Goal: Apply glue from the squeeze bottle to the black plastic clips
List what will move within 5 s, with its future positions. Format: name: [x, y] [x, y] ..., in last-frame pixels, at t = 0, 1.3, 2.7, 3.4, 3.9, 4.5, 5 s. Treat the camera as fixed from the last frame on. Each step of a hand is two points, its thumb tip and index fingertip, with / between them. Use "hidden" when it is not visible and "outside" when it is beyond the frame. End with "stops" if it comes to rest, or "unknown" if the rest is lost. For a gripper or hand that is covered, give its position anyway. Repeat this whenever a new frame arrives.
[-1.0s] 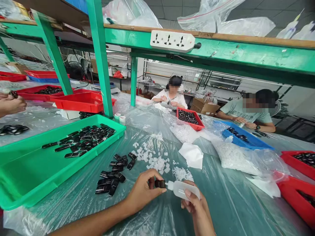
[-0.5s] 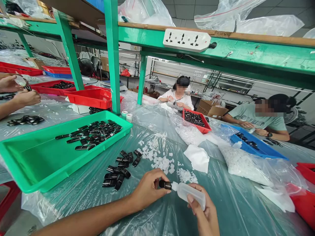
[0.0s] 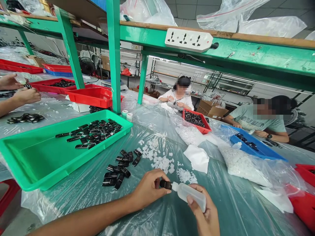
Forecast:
translucent glue squeeze bottle: [190, 195] [195, 190] [188, 193] [188, 197] [201, 184] [194, 185] [187, 193]
black plastic clip: [166, 185] [167, 186] [166, 182] [166, 184] [166, 183] [165, 180] [164, 179]
left hand: [171, 192]/[169, 184] [172, 194]/[172, 184] [165, 185]/[171, 183] [163, 186]/[171, 182] [170, 189]/[172, 184] [169, 186]/[169, 181] [168, 183]/[169, 178]
right hand: [189, 191]/[189, 189] [204, 188]/[191, 181] [189, 188]/[186, 187] [186, 194]/[187, 191] [203, 187]/[198, 178] [196, 187]/[192, 179] [185, 191]/[181, 184]

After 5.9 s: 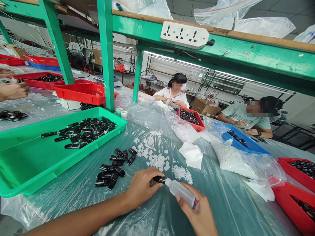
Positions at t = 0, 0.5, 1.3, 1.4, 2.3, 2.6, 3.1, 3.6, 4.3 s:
translucent glue squeeze bottle: [181, 192] [182, 192] [197, 181] [201, 180] [211, 188] [209, 186] [198, 178] [193, 186] [185, 191]
black plastic clip: [159, 179] [159, 180] [163, 181] [163, 182] [160, 191] [160, 191] [163, 183] stops
left hand: [160, 183]/[166, 179] [161, 184]/[167, 179] [166, 187]/[169, 181] [166, 189]/[169, 183] [168, 198]/[165, 192] [169, 199]/[165, 194] [168, 188]/[171, 186] [168, 188]/[169, 181] [166, 188]/[169, 183]
right hand: [178, 192]/[177, 184] [179, 192]/[177, 185] [194, 181]/[197, 174] [197, 181]/[203, 175] [206, 190]/[212, 193] [204, 187]/[208, 189] [199, 186]/[192, 180] [202, 184]/[194, 187] [190, 186]/[184, 186]

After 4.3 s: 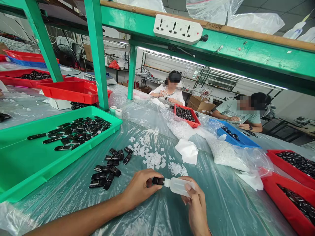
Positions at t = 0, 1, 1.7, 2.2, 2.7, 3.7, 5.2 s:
translucent glue squeeze bottle: [181, 187] [184, 184] [181, 187] [184, 187] [187, 178] [204, 185] [204, 185]
black plastic clip: [158, 181] [159, 180] [158, 180] [158, 180] [158, 179] [153, 167] [156, 176]
left hand: [162, 186]/[165, 180] [163, 186]/[165, 179] [161, 186]/[164, 180] [162, 185]/[164, 178] [163, 185]/[164, 177] [159, 172]/[160, 171] [162, 179]/[161, 190]
right hand: [185, 182]/[180, 182] [191, 180]/[182, 179] [185, 186]/[181, 183] [188, 183]/[183, 181] [196, 180]/[186, 178] [191, 201]/[193, 204] [165, 177]/[163, 172]

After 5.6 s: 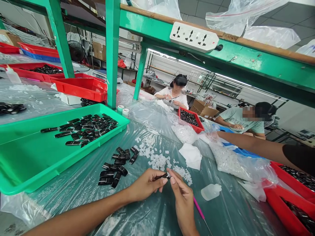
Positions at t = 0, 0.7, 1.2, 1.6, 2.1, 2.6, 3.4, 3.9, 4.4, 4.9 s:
black plastic clip: [163, 176] [163, 172] [164, 175] [165, 178] [166, 179] [167, 181] [166, 184] [166, 184] hidden hidden
left hand: [169, 179]/[163, 191] [169, 175]/[168, 182] [169, 179]/[170, 185] [171, 182]/[172, 189] [171, 184]/[173, 192] [172, 184]/[172, 195] [166, 169]/[174, 191] [171, 185]/[172, 193] [155, 143]/[154, 143] [122, 138]/[124, 131]
right hand: [171, 179]/[168, 171] [180, 173]/[177, 170] [178, 177]/[174, 178] [178, 175]/[175, 173] [174, 180]/[172, 178] [173, 184]/[172, 181] [174, 181]/[173, 177] [172, 183]/[171, 179] [177, 177]/[177, 170] [173, 181]/[174, 172]

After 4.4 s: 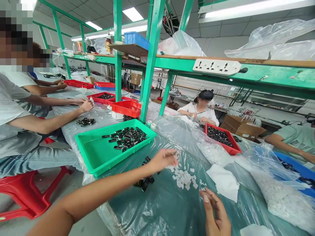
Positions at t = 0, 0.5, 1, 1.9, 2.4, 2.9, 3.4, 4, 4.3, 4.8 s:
translucent glue squeeze bottle: [256, 231] [256, 231] [256, 231] [256, 231] [256, 231] [252, 218] [242, 213] [222, 214] [227, 217] [230, 221]
black plastic clip: hidden hidden [153, 164] [196, 185] [196, 199] [196, 191] [200, 203] [199, 203] stops
left hand: [181, 154]/[181, 155] [152, 147]/[154, 141] [152, 167]/[155, 164] [196, 185]/[199, 182] [203, 193]/[196, 199] [197, 184]/[197, 193] [202, 207]/[205, 201] [201, 210]/[205, 204] [200, 211]/[204, 206] [201, 211]/[205, 208]
right hand: [205, 194]/[205, 189] [200, 196]/[201, 189] [200, 206]/[197, 195] [278, 225]/[273, 215] outside/[267, 228] [250, 222]/[246, 210] [252, 213]/[240, 207] [231, 208]/[221, 208] [229, 211]/[223, 210] [229, 216]/[227, 214]

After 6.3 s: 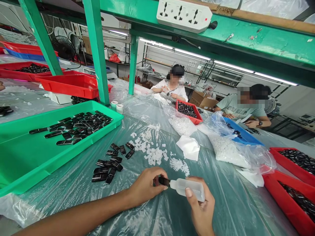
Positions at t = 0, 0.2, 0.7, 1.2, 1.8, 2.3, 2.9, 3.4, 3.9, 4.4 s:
left hand: [167, 188]/[168, 184] [168, 190]/[168, 183] [169, 186]/[170, 183] [170, 189]/[174, 181] [170, 190]/[173, 183] [169, 187]/[176, 181] [170, 187]/[176, 182] [170, 189]/[173, 184] stops

